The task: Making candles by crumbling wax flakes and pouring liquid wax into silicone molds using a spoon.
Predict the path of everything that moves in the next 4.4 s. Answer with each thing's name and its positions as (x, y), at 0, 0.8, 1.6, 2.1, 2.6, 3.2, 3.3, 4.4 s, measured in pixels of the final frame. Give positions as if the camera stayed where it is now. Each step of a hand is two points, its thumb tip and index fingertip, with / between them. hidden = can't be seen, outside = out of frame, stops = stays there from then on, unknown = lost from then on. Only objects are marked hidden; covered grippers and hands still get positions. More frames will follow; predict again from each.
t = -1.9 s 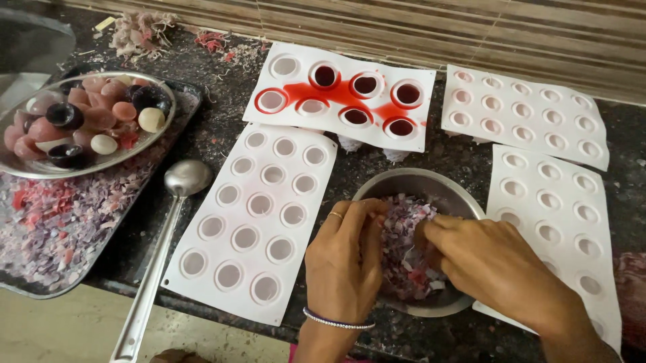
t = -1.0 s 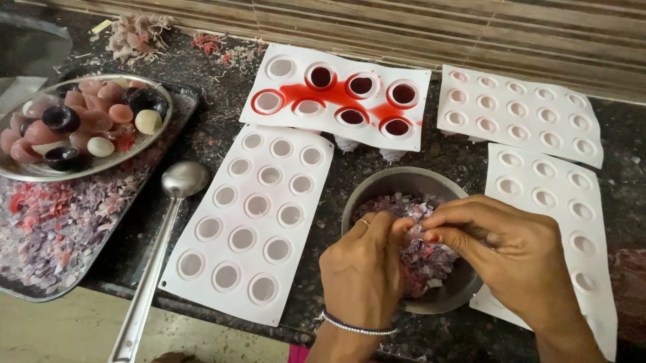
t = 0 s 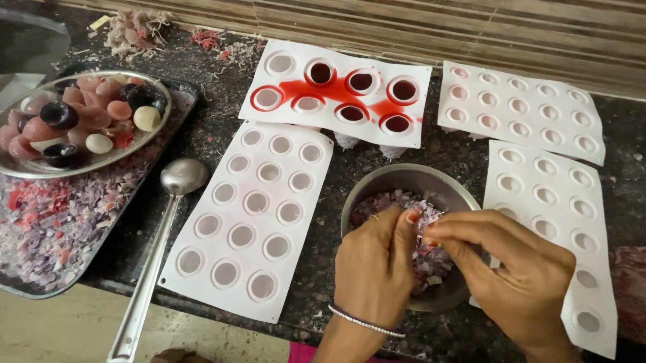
left hand: (412, 211)/(410, 227) (408, 208)/(408, 236) (386, 216)/(382, 203) (378, 214)/(376, 202) (376, 215)/(375, 202) (396, 226)/(393, 211) (400, 229)/(395, 219) (349, 211)/(345, 208)
right hand: (438, 234)/(439, 222) (434, 228)/(440, 215) (443, 243)/(400, 213) (438, 220)/(417, 198) (412, 240)/(400, 223) (418, 231)/(411, 209) (417, 233)/(411, 210) (398, 260)/(391, 247)

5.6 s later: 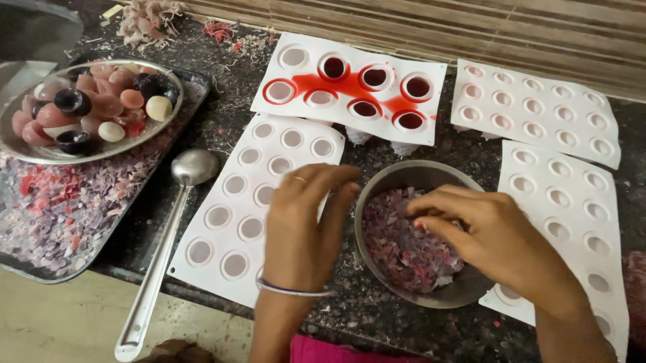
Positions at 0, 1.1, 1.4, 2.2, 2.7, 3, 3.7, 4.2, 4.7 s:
steel bowl of wax flakes: (426, 234) (426, 234) (426, 234) (426, 234) (426, 234) (426, 234) (436, 249) (451, 245) (433, 253)
left hand: (351, 189)/(351, 171) (446, 191)/(440, 192) (450, 196)/(442, 194) (488, 234)/(488, 225) (511, 237)/(504, 238) (472, 245)/(469, 235) (364, 234)/(358, 236) (394, 259)/(378, 256) (375, 238)/(368, 241)
right hand: (423, 223)/(410, 202) (457, 191)/(458, 173) (460, 198)/(460, 179) (504, 219)/(504, 208) (527, 220)/(535, 215) (513, 226)/(514, 207) (528, 239)/(522, 210) (532, 228)/(529, 201) (507, 232)/(503, 207)

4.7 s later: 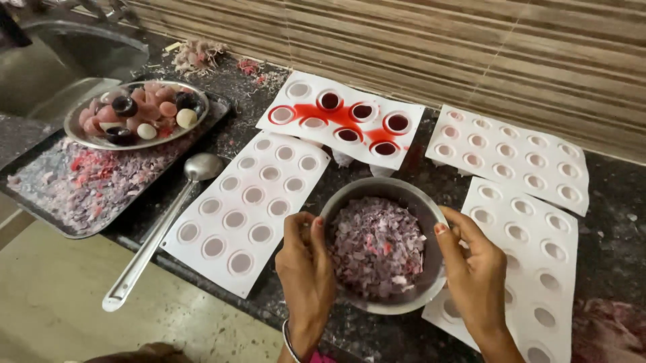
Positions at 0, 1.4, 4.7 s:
left hand: (316, 212)/(314, 216) (340, 222)/(328, 218) outside

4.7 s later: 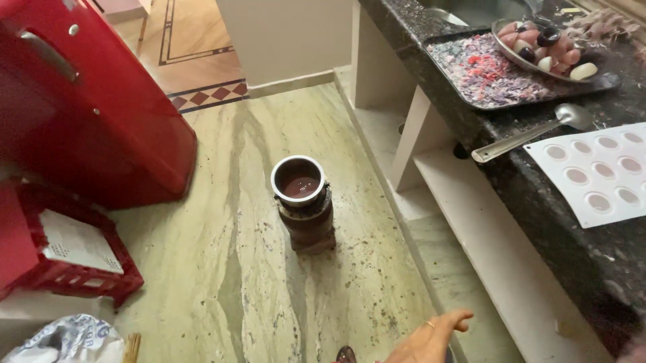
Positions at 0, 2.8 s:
left hand: (469, 359)/(470, 319) (177, 259)/(189, 252)

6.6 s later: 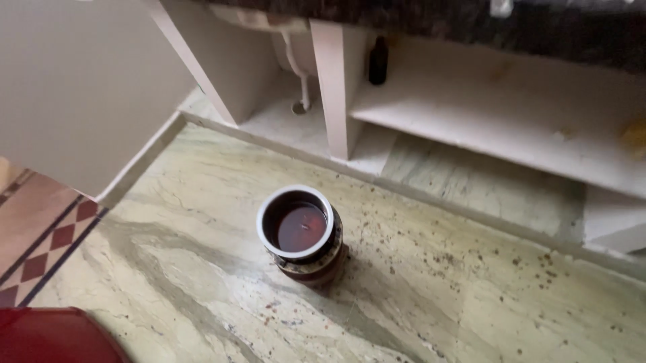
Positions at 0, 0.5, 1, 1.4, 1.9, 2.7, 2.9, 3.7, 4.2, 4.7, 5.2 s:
maroon patterned cloth: hidden hidden outside outside (348, 333) (336, 307) (332, 301) (330, 298) (332, 305) stops
metal pot of melted wax: (296, 224) (296, 224) (296, 224) (296, 224) (296, 224) (296, 224) (296, 224) (284, 237) (288, 243) (290, 243) (287, 238)

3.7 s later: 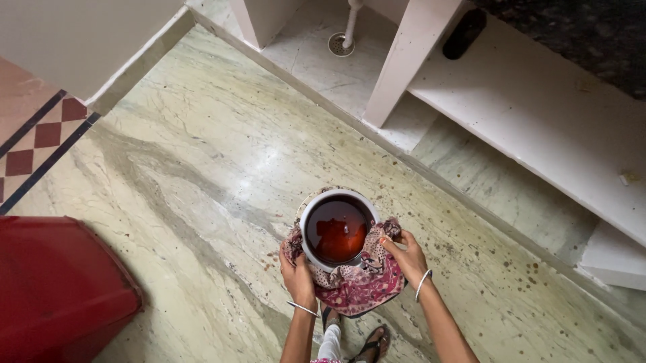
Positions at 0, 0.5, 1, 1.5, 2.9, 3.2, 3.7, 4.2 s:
maroon patterned cloth: (351, 278) (350, 283) (350, 287) (351, 288) (476, 339) outside outside outside
metal pot of melted wax: (339, 230) (339, 234) (343, 236) (345, 235) (501, 293) outside outside outside
left hand: (300, 253)/(285, 241) (289, 252)/(302, 244) (309, 250)/(298, 245) (311, 252)/(296, 239) (443, 283)/(421, 252) (551, 339)/(522, 296) outside outside
right hand: (382, 240)/(393, 232) (372, 242)/(388, 231) (376, 243)/(395, 235) (379, 243)/(396, 237) (514, 296)/(539, 298) outside outside outside

